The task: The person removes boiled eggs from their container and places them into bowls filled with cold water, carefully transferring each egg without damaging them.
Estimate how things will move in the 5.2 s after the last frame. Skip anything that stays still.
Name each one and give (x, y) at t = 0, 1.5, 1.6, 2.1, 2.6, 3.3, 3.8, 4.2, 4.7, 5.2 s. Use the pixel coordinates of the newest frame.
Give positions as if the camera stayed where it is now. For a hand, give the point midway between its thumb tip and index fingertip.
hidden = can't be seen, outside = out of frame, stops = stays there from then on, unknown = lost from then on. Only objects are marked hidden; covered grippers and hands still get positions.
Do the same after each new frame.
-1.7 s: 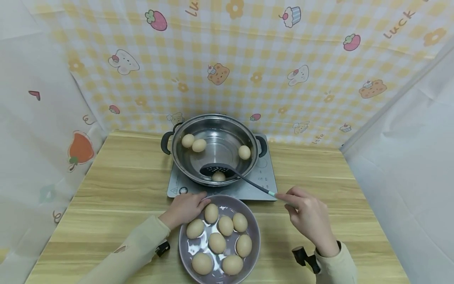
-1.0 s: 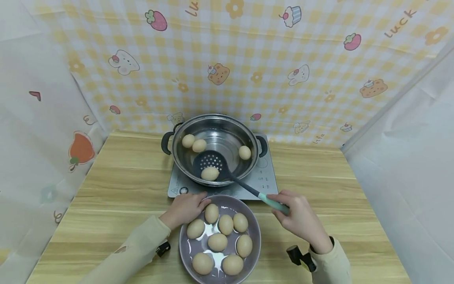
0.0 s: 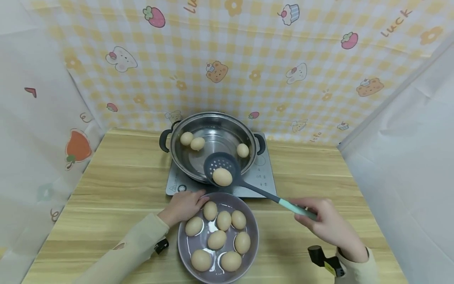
gray slotted spoon with mint handle: (254, 188) (257, 242) (257, 242) (260, 222) (266, 155) (262, 155) (258, 165) (247, 174) (233, 175) (235, 179)
light brown egg: (222, 177) (222, 256) (220, 264) (215, 266) stops
light brown egg: (243, 150) (243, 150) (243, 150) (243, 150) (243, 150) (243, 153) (238, 165) (215, 174) (206, 173) (208, 173)
right hand: (288, 211) (302, 254) (302, 252) (303, 239) (298, 183) (291, 169) (292, 179) (285, 189) (263, 193) (262, 197)

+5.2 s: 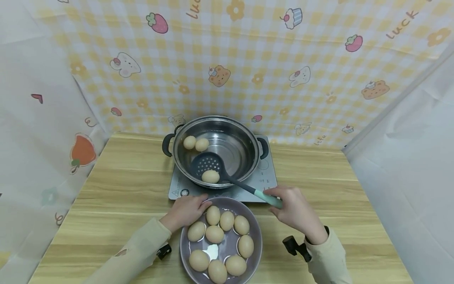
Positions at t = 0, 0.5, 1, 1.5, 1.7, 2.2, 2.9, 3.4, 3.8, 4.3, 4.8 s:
gray slotted spoon with mint handle: (238, 183) (244, 185) (257, 187) (262, 192) (263, 198) (267, 227) (268, 223) (258, 168) (251, 145) (231, 149) (219, 161)
light brown egg: (211, 177) (217, 172) (236, 164) (227, 182) (231, 193) (234, 235) (219, 252) stops
light brown egg: (189, 142) (189, 142) (189, 142) (189, 142) (189, 142) (189, 142) (189, 142) (189, 142) (189, 142) (186, 150) (189, 168)
light brown egg: (202, 144) (202, 144) (202, 144) (202, 144) (202, 144) (202, 144) (202, 144) (202, 144) (202, 144) (189, 141) (183, 156)
right hand: (265, 202) (271, 203) (288, 207) (299, 214) (302, 220) (309, 241) (312, 234) (293, 194) (272, 167) (250, 161) (242, 176)

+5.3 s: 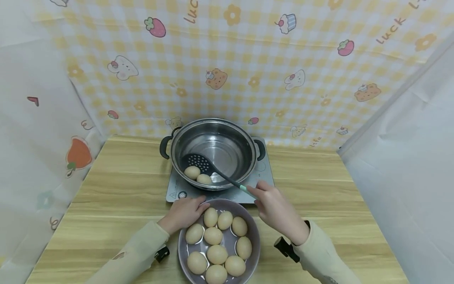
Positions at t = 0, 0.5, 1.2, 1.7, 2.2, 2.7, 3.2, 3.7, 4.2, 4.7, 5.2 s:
gray slotted spoon with mint handle: (223, 175) (234, 181) (242, 181) (243, 175) (241, 171) (243, 178) (244, 177) (263, 182) (285, 215) (280, 230) (280, 221)
light brown egg: (204, 180) (209, 179) (206, 172) (211, 174) (214, 171) (214, 177) (213, 168) (227, 171) (241, 211) (238, 235) (229, 241)
light brown egg: (192, 172) (198, 174) (205, 158) (202, 162) (201, 172) (200, 174) (211, 171) stops
right hand: (250, 194) (262, 197) (270, 193) (271, 191) (270, 186) (270, 191) (272, 191) (299, 201) (327, 236) (322, 251) (321, 239)

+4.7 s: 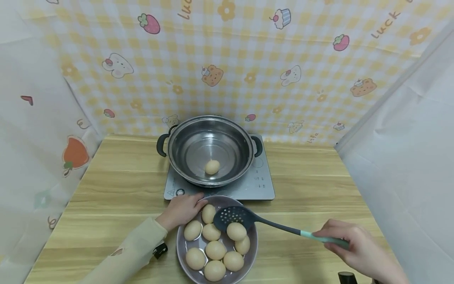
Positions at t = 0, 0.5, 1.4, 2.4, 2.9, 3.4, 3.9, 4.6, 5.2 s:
gray slotted spoon with mint handle: (277, 226) (276, 216) (253, 166) (233, 180) (235, 179) (259, 186) (265, 217) (261, 219) (264, 215)
light brown egg: (236, 231) (227, 238) stops
light brown egg: (212, 167) (212, 167) (223, 167) (198, 174) (199, 166) (221, 174) (224, 216) (225, 225) (225, 222)
right hand: (318, 245) (317, 233) (282, 185) (262, 198) (263, 195) (297, 209) (306, 241) (306, 236) (315, 234)

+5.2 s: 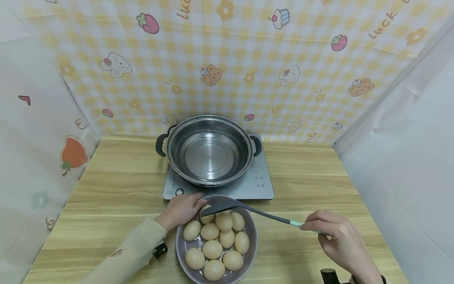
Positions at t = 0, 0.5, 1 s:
gray slotted spoon with mint handle: (264, 214) (275, 189) (287, 169)
right hand: (314, 232) (308, 223) (294, 192)

